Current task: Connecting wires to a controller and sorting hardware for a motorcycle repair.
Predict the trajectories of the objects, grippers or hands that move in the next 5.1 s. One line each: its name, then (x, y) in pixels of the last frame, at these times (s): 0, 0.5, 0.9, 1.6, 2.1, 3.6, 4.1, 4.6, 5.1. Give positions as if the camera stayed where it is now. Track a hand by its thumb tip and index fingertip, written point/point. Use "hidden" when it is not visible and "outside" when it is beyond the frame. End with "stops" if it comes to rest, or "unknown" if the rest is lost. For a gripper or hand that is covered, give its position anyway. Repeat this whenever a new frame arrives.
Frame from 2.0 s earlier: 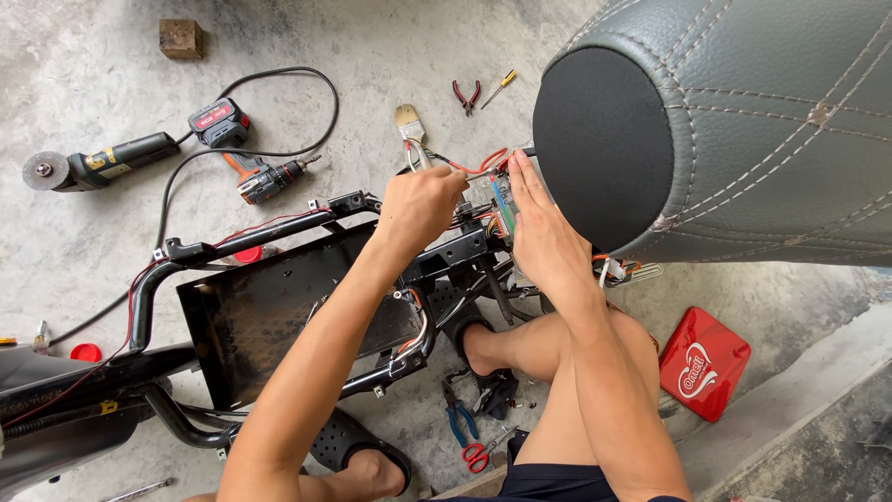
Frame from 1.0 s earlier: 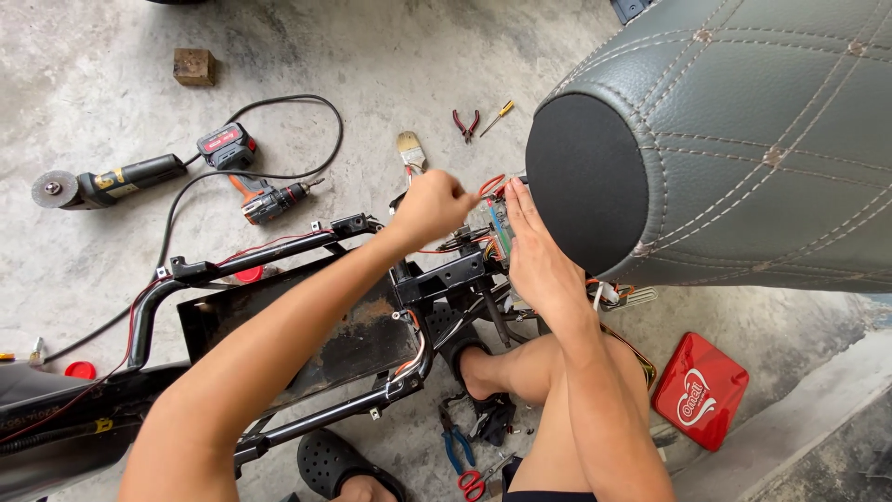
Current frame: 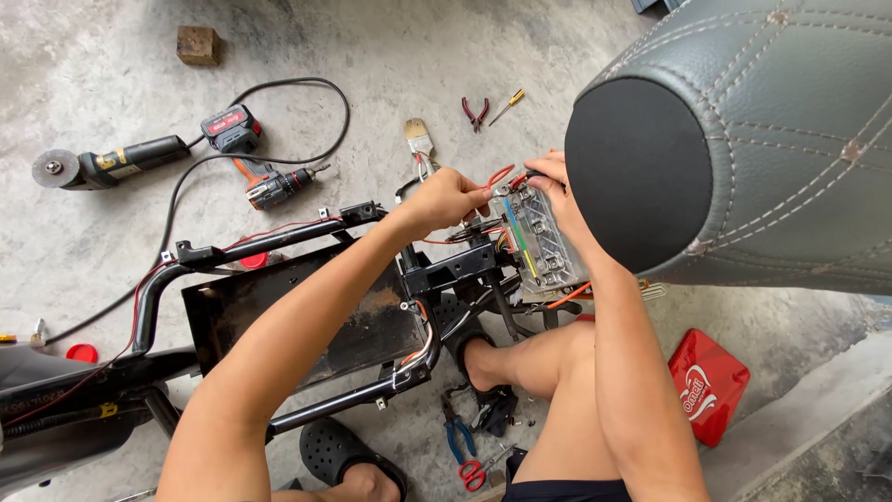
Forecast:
small silver combination wrench: (495, 190) (497, 188) (497, 188) (503, 192) (477, 200) (478, 189) (494, 189) (484, 187) (490, 178)
red cable with black sleeve: (531, 174) (537, 169) (537, 171) (529, 177) (515, 182) (511, 173) (518, 171) stops
left hand: (492, 190)/(485, 212) (486, 199)/(473, 201) (489, 185)/(489, 197) (485, 214)/(485, 201) (474, 195)/(465, 206) (451, 203)/(446, 205) (469, 205)/(465, 205) (478, 195)/(471, 191) (484, 188)/(474, 185)
right hand: (529, 180)/(531, 164) (547, 172)/(541, 163) (548, 172)/(541, 164) (544, 178)/(535, 170) (539, 179)/(532, 172) (529, 172)/(522, 165) stops

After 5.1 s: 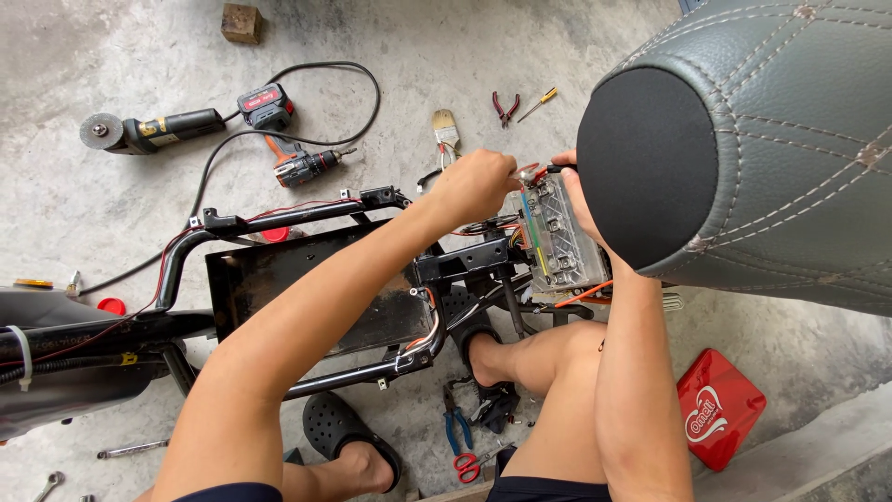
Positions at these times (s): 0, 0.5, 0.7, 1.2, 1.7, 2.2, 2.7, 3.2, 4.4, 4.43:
left hand: (515, 184)/(505, 180) (513, 188)/(499, 187) (510, 187)/(496, 188) (498, 186)/(508, 167) (510, 186)/(502, 190) (499, 194)/(500, 187) (514, 184)/(506, 187) (516, 187)/(504, 188) (499, 190)/(505, 163) (500, 191)/(506, 163)
right hand: (565, 173)/(558, 164) (558, 175)/(551, 166) (558, 175)/(551, 166) (563, 172)/(556, 163) (560, 172)/(553, 163) (560, 173)/(553, 164) (562, 171)/(554, 160) (558, 171)/(550, 162) (538, 184)/(530, 166) (539, 183)/(530, 165)

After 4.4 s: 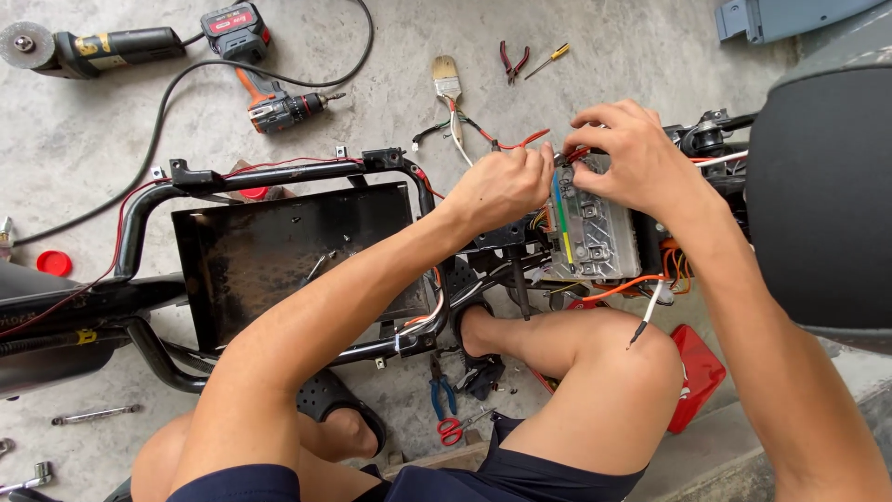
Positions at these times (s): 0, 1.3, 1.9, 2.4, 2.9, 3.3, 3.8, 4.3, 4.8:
red cable with black sleeve: (578, 152) (590, 151) (596, 152) stops
left hand: (531, 172)/(542, 141) (532, 174)/(531, 170) (527, 171)/(531, 162) (537, 168)/(531, 163) (535, 155)/(528, 158) (533, 160)/(520, 167) (553, 171)/(536, 172) (538, 170)/(537, 165) (548, 176)/(564, 152)

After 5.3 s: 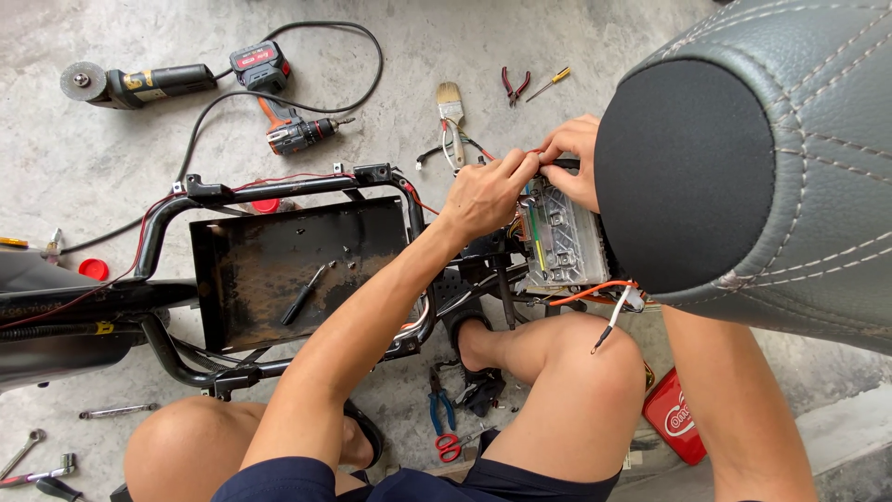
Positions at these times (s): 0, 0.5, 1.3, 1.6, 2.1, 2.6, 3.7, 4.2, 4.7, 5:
red cable with black sleeve: (564, 163) (566, 163) (565, 167) (563, 168) (565, 164) (566, 167) (576, 170) (562, 168) (548, 166) (540, 165)
left hand: (518, 184)/(531, 157) (521, 187)/(527, 165) (520, 188)/(528, 170) (526, 186)/(528, 163) (524, 187)/(523, 173) (524, 188)/(525, 167) (534, 197)/(532, 179) (537, 193)/(537, 166) (542, 189)/(542, 166) (507, 175)/(500, 176)

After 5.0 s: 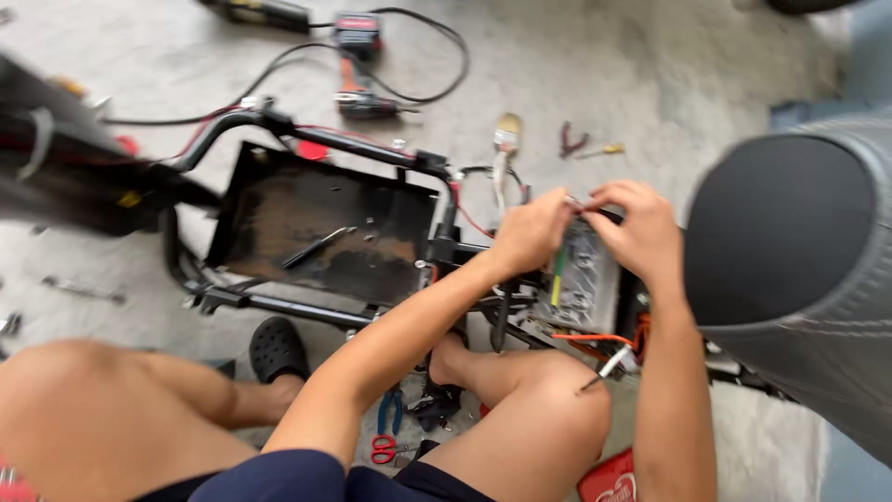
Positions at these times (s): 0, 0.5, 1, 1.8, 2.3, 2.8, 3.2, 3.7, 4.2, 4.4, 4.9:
small silver combination wrench: hidden (559, 193) (558, 203) (526, 220) (499, 234) outside outside outside outside outside outside
small silver terminal bolt: hidden hidden (571, 199) (575, 196) (545, 251) outside outside outside outside outside (424, 201)
left hand: (571, 210)/(563, 209) (571, 205)/(574, 187) (563, 206)/(569, 188) (554, 202)/(565, 189) (535, 247)/(555, 249) (451, 491)/(473, 487) outside outside outside outside outside
right hand: (588, 215)/(591, 204) (585, 201)/(588, 193) (586, 200)/(589, 192) (591, 202)/(588, 193) (567, 284)/(599, 240) outside outside outside outside outside (429, 206)/(431, 209)

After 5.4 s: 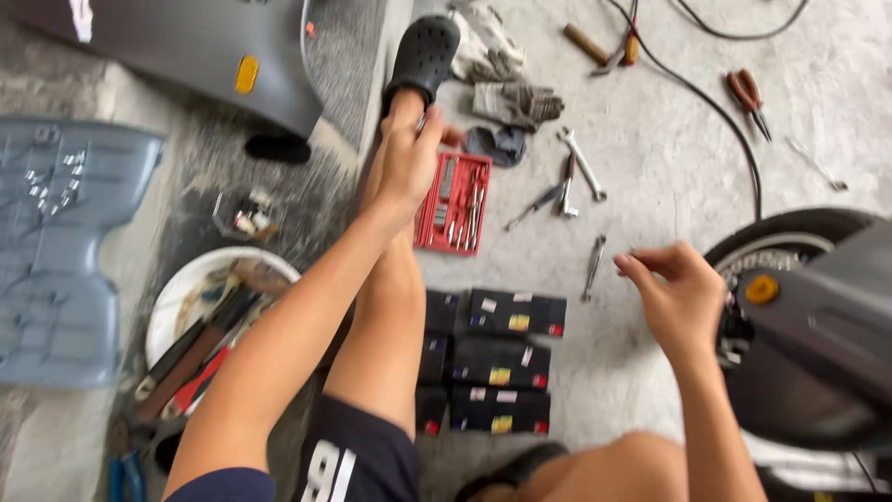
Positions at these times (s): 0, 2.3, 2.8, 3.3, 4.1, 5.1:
small silver combination wrench: (421, 125) hidden hidden (499, 213) (456, 169) (647, 400)
small silver terminal bolt: hidden (521, 280) (560, 311) (580, 418) outside outside
small clear plastic container: hidden hidden hidden (493, 223) (456, 183) (631, 401)
right hand: (622, 259)/(637, 260) (517, 284)/(523, 278) (543, 327)/(557, 323) (576, 423)/(580, 425) outside outside

